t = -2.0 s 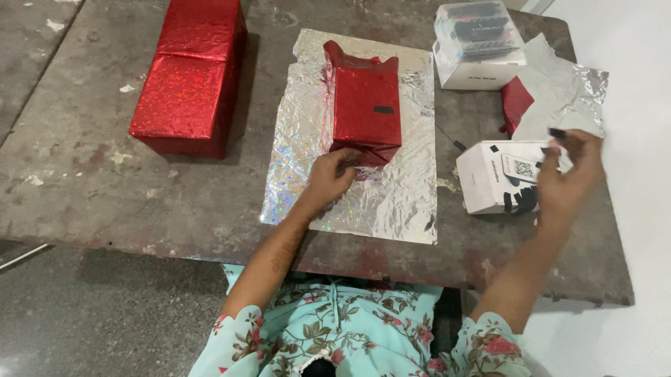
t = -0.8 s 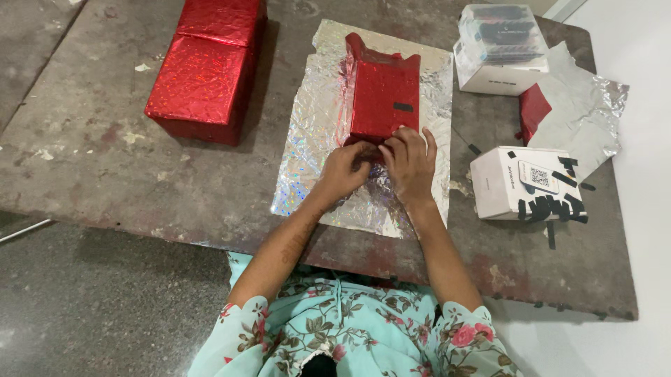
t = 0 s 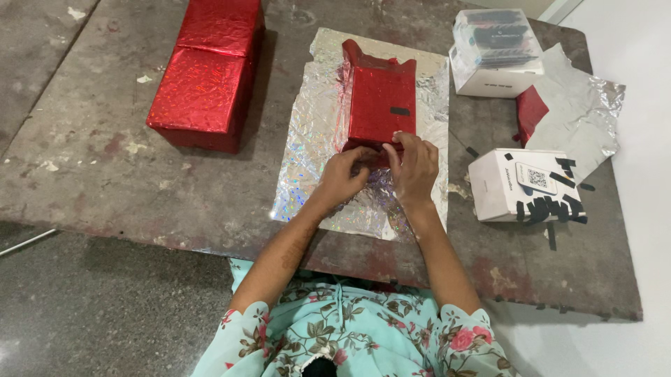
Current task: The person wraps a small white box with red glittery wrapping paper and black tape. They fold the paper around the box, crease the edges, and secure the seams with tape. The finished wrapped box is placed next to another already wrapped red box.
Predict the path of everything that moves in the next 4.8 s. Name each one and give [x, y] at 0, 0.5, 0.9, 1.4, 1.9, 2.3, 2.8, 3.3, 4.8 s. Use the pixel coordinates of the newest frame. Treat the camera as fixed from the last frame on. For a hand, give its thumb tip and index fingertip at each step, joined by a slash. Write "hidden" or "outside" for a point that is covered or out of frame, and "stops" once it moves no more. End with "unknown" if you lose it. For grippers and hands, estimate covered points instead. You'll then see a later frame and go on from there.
box in red glittery wrapping paper with black tape: [381, 110] [380, 111] [380, 112] [382, 113] [385, 110] [386, 125] [395, 138] [394, 135] [383, 118]
left hand: [363, 169]/[373, 153] [363, 169]/[373, 153] [363, 168]/[375, 150] [348, 154]/[348, 131] [353, 161]/[357, 160] [336, 147]/[340, 145] [354, 147]/[350, 117] [352, 143]/[355, 126] [356, 163]/[370, 140]
right hand: [385, 145]/[398, 135] [386, 145]/[390, 141] [389, 141]/[396, 138] [418, 142]/[430, 131] [396, 156]/[395, 138] [432, 151]/[424, 133] [439, 142]/[447, 128] [452, 142]/[431, 133] [373, 180]/[376, 172]

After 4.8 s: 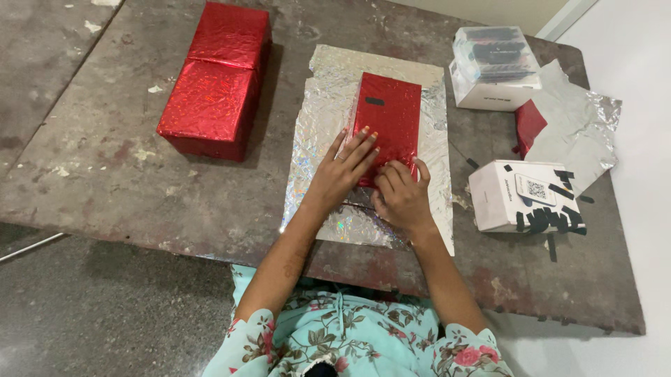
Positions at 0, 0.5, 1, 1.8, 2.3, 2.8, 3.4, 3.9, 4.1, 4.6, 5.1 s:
left hand: [360, 170]/[374, 148] [359, 176]/[367, 158] [362, 182]/[366, 166] [372, 189]/[387, 164] [375, 191]/[386, 172] [374, 193]/[386, 173] [374, 191]/[385, 170] [371, 183]/[370, 178] [361, 158]/[346, 149] [355, 171]/[348, 176] [350, 187]/[340, 187]
right hand: [377, 187]/[380, 179] [375, 188]/[377, 177] [378, 183]/[376, 168] [411, 167]/[418, 164] [400, 186]/[411, 196] [396, 212]/[408, 224] [397, 202]/[409, 212] [387, 167]/[376, 157] [375, 171]/[371, 160] [367, 173]/[365, 159] [368, 173]/[364, 159]

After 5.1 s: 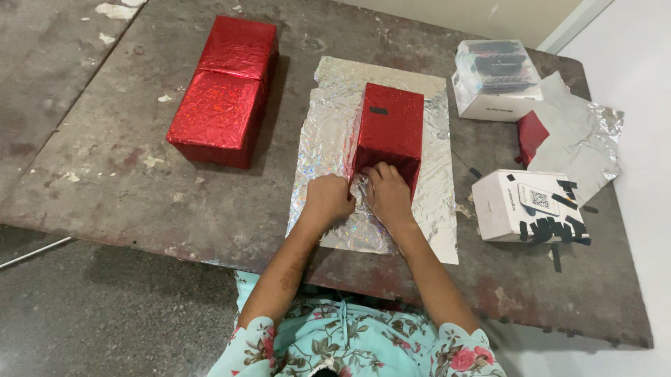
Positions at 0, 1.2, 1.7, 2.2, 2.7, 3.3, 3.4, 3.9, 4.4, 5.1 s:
left hand: [351, 196]/[340, 196] [358, 168]/[345, 172] [352, 173]/[344, 173] [350, 173]/[344, 173] [349, 169]/[352, 162] [361, 184]/[366, 177] [362, 185]/[366, 177] [373, 199]/[369, 193] [359, 171]/[357, 166] [370, 192]/[369, 181]
right hand: [369, 182]/[365, 169] [370, 185]/[366, 169] [373, 182]/[366, 165] [367, 189]/[360, 170] [376, 178]/[371, 164] [377, 181]/[387, 168] [377, 183]/[388, 170] [388, 180]/[393, 172] [386, 164]/[400, 142] [383, 165]/[401, 140]

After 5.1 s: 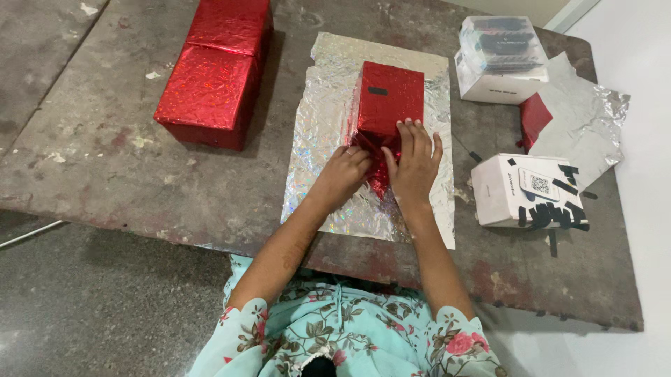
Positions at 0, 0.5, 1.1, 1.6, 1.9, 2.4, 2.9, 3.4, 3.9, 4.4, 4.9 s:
left hand: [369, 175]/[368, 165] [381, 195]/[382, 179] [368, 181]/[361, 174] [387, 200]/[382, 195] [376, 182]/[376, 165] [373, 181]/[383, 164] [368, 179]/[379, 160] [380, 185]/[385, 158] [381, 195]/[388, 145] [368, 176]/[379, 144] [371, 171]/[373, 153]
right hand: [383, 147]/[402, 121] [383, 151]/[401, 123] [387, 154]/[400, 124] [391, 154]/[402, 125] [392, 153]/[402, 124] [393, 153]/[402, 124] [394, 154]/[403, 122] [407, 154]/[420, 165] [391, 168]/[398, 172] [384, 172]/[385, 159] [383, 169]/[380, 156]

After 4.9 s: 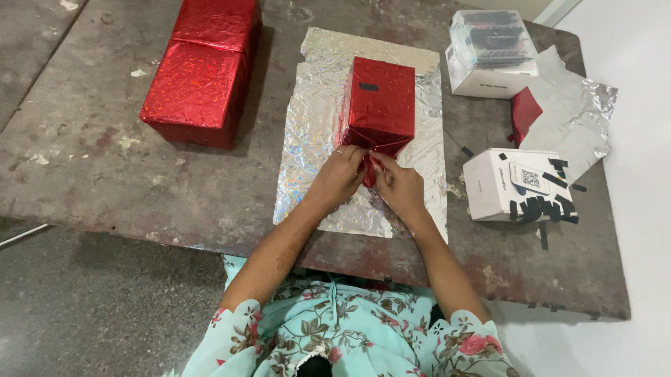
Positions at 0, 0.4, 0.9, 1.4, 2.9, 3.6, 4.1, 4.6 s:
left hand: [363, 169]/[366, 152] [359, 166]/[365, 150] [361, 167]/[368, 154] [362, 167]/[367, 153] [368, 182]/[374, 168] [375, 186]/[373, 170] [372, 184]/[361, 182] [373, 183]/[375, 164]
right hand: [376, 167]/[373, 154] [379, 171]/[374, 159] [392, 164]/[390, 157] [384, 169]/[379, 158] [389, 167]/[390, 163] [389, 167]/[388, 162] [415, 162]/[409, 156] [394, 168]/[388, 157]

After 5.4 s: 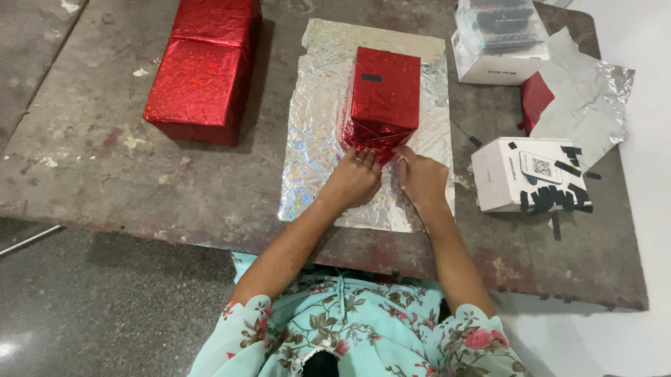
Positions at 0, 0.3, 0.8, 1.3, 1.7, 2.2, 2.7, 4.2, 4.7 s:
left hand: [377, 177]/[370, 162] [377, 176]/[370, 160] [360, 149]/[354, 142] [365, 153]/[362, 147] [364, 151]/[360, 146] [367, 149]/[361, 148] [362, 150]/[356, 141] [360, 149]/[361, 143] [358, 148]/[354, 144]

